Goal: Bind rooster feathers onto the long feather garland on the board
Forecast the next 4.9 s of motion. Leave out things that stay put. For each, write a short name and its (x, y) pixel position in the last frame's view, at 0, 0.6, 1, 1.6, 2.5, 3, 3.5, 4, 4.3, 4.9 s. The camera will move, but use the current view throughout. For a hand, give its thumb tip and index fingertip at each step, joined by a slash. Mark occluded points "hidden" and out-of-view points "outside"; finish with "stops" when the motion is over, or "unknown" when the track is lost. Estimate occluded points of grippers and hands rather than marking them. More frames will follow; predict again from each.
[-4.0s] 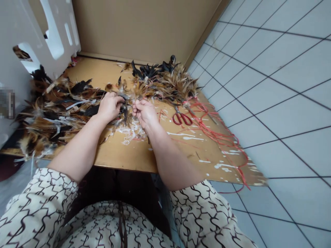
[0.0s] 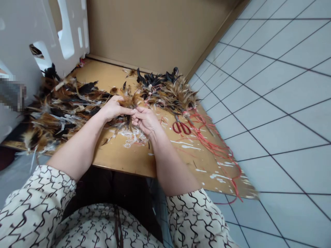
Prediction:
small bunch of brown rooster feathers: (130, 104) (127, 101) (127, 101) (128, 101) (137, 101) (141, 105) (143, 105) (141, 108) (132, 105) (133, 102)
left hand: (138, 113)/(134, 108) (135, 111)/(129, 107) (133, 109)/(126, 107) (135, 110)/(128, 107) (143, 106)/(135, 110) (138, 113)/(135, 113) (141, 114)/(137, 115) (137, 113)/(137, 115) (133, 109)/(133, 110) (131, 105)/(131, 105)
right hand: (129, 113)/(134, 112) (130, 104)/(133, 109) (130, 102)/(130, 113) (128, 112)/(129, 115) (130, 107)/(134, 112) (132, 108)/(135, 111) (135, 106)/(137, 106) (138, 104)/(142, 106) (155, 97)/(157, 101) (149, 119)/(146, 119)

